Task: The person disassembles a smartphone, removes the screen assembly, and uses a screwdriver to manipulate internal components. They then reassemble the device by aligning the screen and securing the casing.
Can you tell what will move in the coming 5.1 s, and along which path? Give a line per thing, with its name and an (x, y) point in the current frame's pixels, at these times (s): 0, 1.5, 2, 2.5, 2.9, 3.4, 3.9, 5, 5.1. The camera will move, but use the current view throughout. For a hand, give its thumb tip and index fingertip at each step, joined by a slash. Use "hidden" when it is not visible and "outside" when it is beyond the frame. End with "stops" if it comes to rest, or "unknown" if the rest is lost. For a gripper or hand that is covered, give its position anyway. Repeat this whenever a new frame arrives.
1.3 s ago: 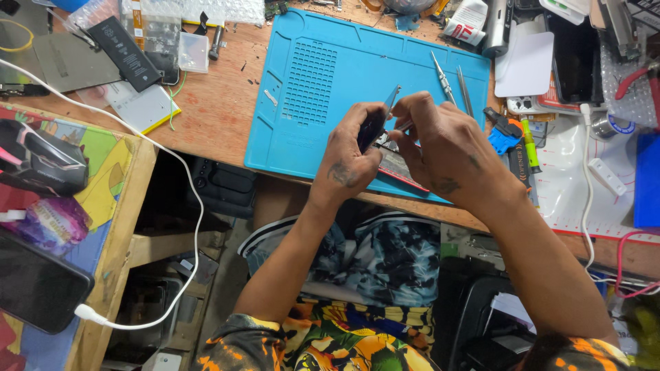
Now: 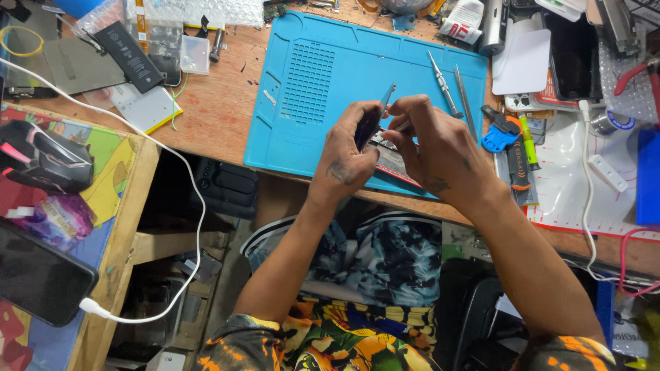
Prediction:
opened red smartphone with black screen: (377, 144) (384, 151) (388, 150) (388, 147) (387, 147) (388, 147) (395, 148) stops
small metal bracket: hidden hidden hidden hidden hidden (366, 37) (426, 141) (420, 142) (432, 136)
left hand: (367, 147)/(382, 109) (371, 169)/(372, 112) (383, 168)/(380, 107) stops
right hand: (386, 133)/(399, 108) (336, 72)/(333, 57) (284, 107)/(278, 92) (285, 107)/(279, 94) (284, 105)/(281, 88) (383, 43)/(385, 27) (437, 148)/(434, 137) (425, 152)/(428, 143) (436, 143)/(440, 133)

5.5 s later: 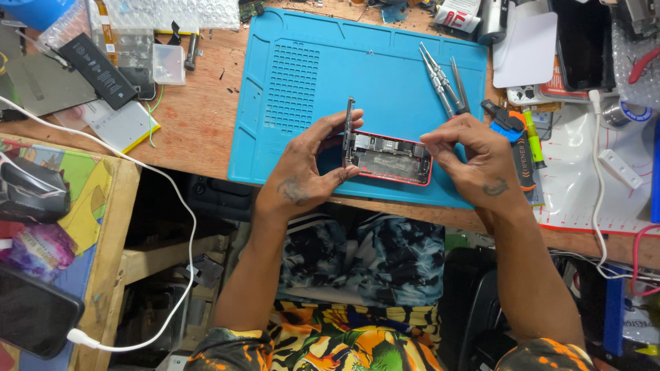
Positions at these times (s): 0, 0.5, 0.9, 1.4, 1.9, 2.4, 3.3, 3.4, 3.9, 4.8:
opened red smartphone with black screen: (379, 155) (376, 156) (375, 156) (373, 157) (372, 155) (373, 155) (377, 157) (376, 156) (373, 158) (366, 151)
silver screwdriver with red cap: (438, 87) (438, 87) (438, 87) (438, 87) (438, 87) (438, 87) (438, 87) (438, 87) (426, 79) (317, 50)
small metal bracket: (421, 142) (419, 146) (418, 149) (394, 151) (388, 149) (391, 150) (402, 149) (402, 149) (402, 149) hidden
right hand: (430, 151)/(427, 140) (443, 149)/(456, 145) (429, 152)/(423, 133) (405, 156)/(403, 151) (401, 157)/(398, 151) (403, 162)/(402, 153) (475, 107)/(475, 101) (485, 97)/(485, 90) (436, 96)/(432, 78) (316, 33)/(322, 23)

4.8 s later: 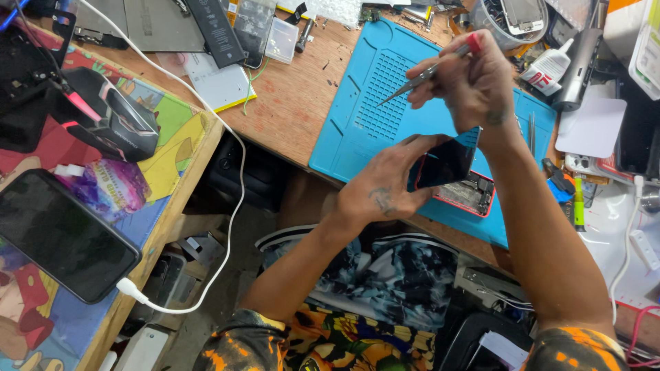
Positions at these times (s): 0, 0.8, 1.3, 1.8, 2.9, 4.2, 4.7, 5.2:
opened red smartphone with black screen: (452, 176) (449, 174) (450, 178) (464, 185) (460, 177) stops
silver screwdriver with red cap: (431, 71) (394, 87) (460, 93) (576, 183) (528, 146) hidden (527, 144) (532, 147)
left hand: (433, 192)/(449, 138) (436, 190)/(444, 136) (429, 191)/(447, 135) (445, 192)/(456, 141) (445, 176)/(462, 126) stops
right hand: (445, 57)/(450, 49) (396, 81)/(410, 66) (457, 98)/(484, 72) (564, 177)/(590, 171) (520, 141)/(538, 126) unknown

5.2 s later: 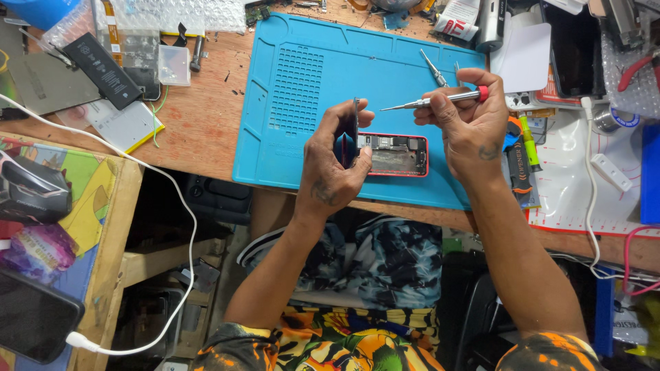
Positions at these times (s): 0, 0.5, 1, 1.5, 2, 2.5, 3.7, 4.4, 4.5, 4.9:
opened red smartphone with black screen: (378, 153) (382, 152) (396, 142) (400, 139) stops
silver screwdriver with red cap: (437, 101) (472, 148) (476, 157) (470, 155) (470, 154) (468, 154) (465, 153) stops
left hand: (365, 150)/(361, 102) (373, 157)/(364, 122) (398, 158)/(376, 121) (414, 157)/(378, 121) (411, 158)/(375, 120) (397, 155)/(376, 119) (417, 149)/(378, 121) (404, 150)/(378, 120) (405, 147)/(378, 119) (394, 157)/(377, 121)
right hand: (438, 96)/(461, 74) (467, 147)/(503, 134) (466, 154)/(503, 142) (458, 154)/(497, 142) (458, 152)/(495, 141) (457, 152)/(494, 141) (452, 150)/(489, 138) stops

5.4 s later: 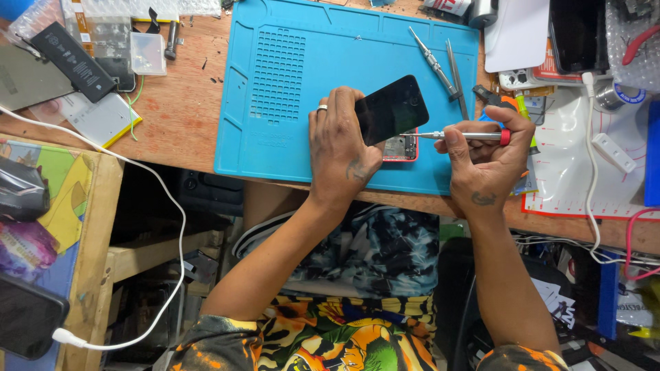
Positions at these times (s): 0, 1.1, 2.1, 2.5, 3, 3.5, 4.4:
left hand: (389, 142)/(361, 103) (389, 144)/(364, 104) (366, 139)/(361, 101) (376, 133)/(362, 100) (369, 131)/(360, 100) (372, 136)/(361, 101) (372, 137)/(363, 102)

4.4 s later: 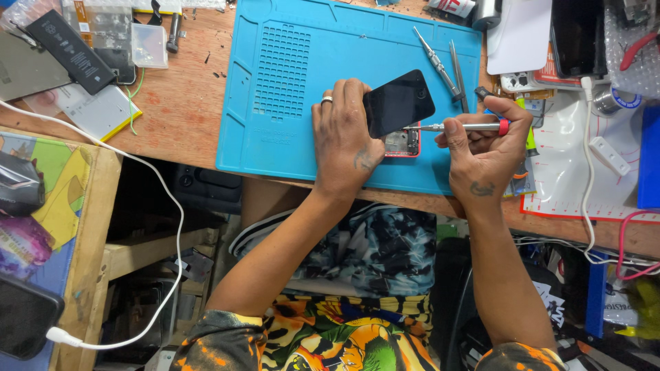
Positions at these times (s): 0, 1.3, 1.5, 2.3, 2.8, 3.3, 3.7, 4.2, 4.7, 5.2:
opened red smartphone with black screen: (397, 113) (396, 111) (396, 112) (394, 111) (394, 111) (381, 108) (383, 116) (375, 120) stops
silver screwdriver with red cap: (459, 127) (439, 123) (435, 121) (428, 123) (424, 127) (484, 110) (516, 80) (407, 126) stops
left hand: (376, 135)/(368, 100) (372, 134)/(365, 97) (371, 134)/(365, 98) (371, 131)/(364, 95) (372, 132)/(364, 94) (383, 126)/(363, 90) (379, 140)/(364, 98) (379, 143)/(361, 101) (377, 144)/(360, 100) (387, 146)/(360, 103)
right hand: (448, 120)/(483, 110) (424, 129)/(441, 88) (415, 122)/(429, 78) (405, 115)/(418, 86) (405, 126)/(425, 115) (465, 111)/(519, 82) (510, 78)/(571, 32) (403, 135)/(394, 118) (404, 130)/(396, 122) (404, 127)/(398, 121)

